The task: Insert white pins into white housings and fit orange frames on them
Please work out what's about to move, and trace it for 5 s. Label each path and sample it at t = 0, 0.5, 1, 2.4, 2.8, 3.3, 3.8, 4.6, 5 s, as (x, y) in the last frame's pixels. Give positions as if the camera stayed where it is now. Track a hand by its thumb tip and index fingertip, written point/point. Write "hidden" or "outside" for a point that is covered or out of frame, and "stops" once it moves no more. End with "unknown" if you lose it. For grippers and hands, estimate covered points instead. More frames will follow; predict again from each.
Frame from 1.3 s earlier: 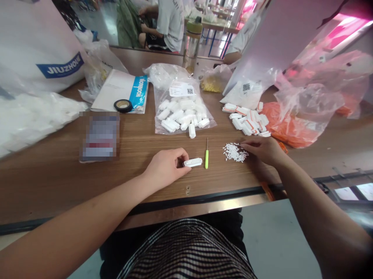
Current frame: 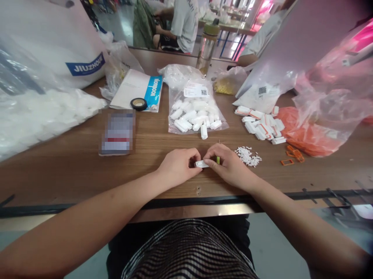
right hand: (206, 161)/(206, 164) (207, 161)/(204, 164) (216, 161)/(211, 161) (255, 150)/(257, 152) (211, 159)/(212, 162) (207, 162)/(208, 165) (208, 160)/(208, 163) (218, 158)/(213, 160) (253, 146)/(252, 148)

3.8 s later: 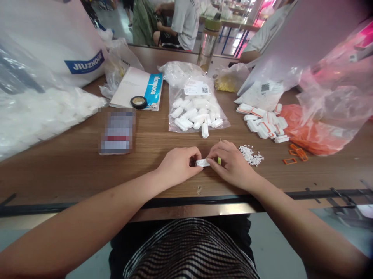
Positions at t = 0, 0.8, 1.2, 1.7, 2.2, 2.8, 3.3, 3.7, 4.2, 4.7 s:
right hand: (209, 159)/(209, 162) (220, 157)/(215, 159) (255, 144)/(254, 146) (251, 144)/(251, 147) (209, 160)/(209, 162) (208, 166)/(206, 168) (250, 144)/(249, 144) (255, 143)/(258, 150) (256, 146)/(255, 148) (215, 156)/(215, 159)

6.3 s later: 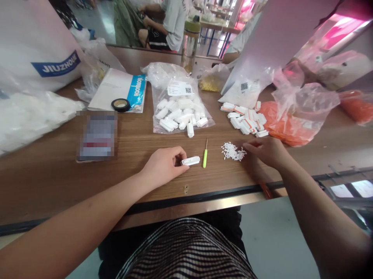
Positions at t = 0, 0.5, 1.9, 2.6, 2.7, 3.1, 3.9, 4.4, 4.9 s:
right hand: (245, 146)/(245, 147) (247, 145)/(243, 147) (228, 148)/(229, 151) (196, 157)/(197, 160) (196, 157)/(196, 160) (195, 162)/(192, 162) (243, 148)/(244, 150) (244, 147)/(243, 147) (212, 152)/(213, 154)

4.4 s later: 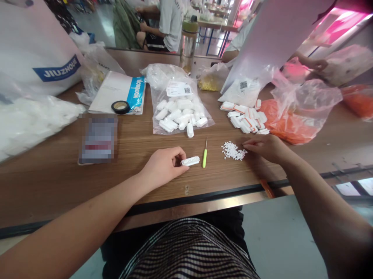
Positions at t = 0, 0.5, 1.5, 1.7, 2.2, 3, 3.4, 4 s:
right hand: (245, 146)/(243, 146) (212, 152)/(212, 154) (196, 163)/(192, 166) (209, 156)/(204, 156) (245, 149)/(245, 150) (243, 144)/(244, 146) (197, 156)/(198, 159) (199, 158)/(197, 161)

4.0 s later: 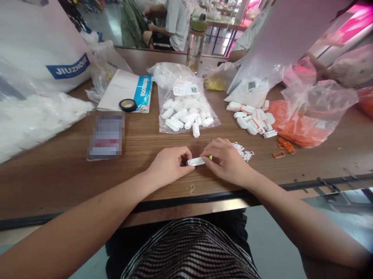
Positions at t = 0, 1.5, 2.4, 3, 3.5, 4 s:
right hand: (205, 157)/(203, 161) (253, 151)/(257, 153) (201, 158)/(202, 160) (202, 165)/(200, 165) (256, 150)/(259, 154) (252, 151)/(255, 153)

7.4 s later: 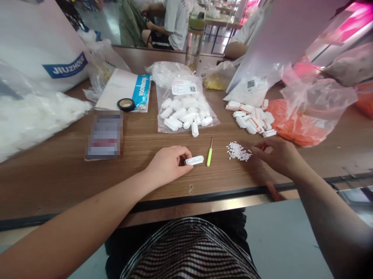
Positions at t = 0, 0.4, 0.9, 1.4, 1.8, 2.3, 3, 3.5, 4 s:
right hand: (252, 149)/(254, 151) (202, 156)/(203, 159) (204, 159)/(200, 160) (233, 147)/(229, 148) (250, 150)/(250, 152) (217, 151)/(216, 154) (203, 157)/(204, 161) (202, 162)/(200, 163) (210, 161)/(203, 159)

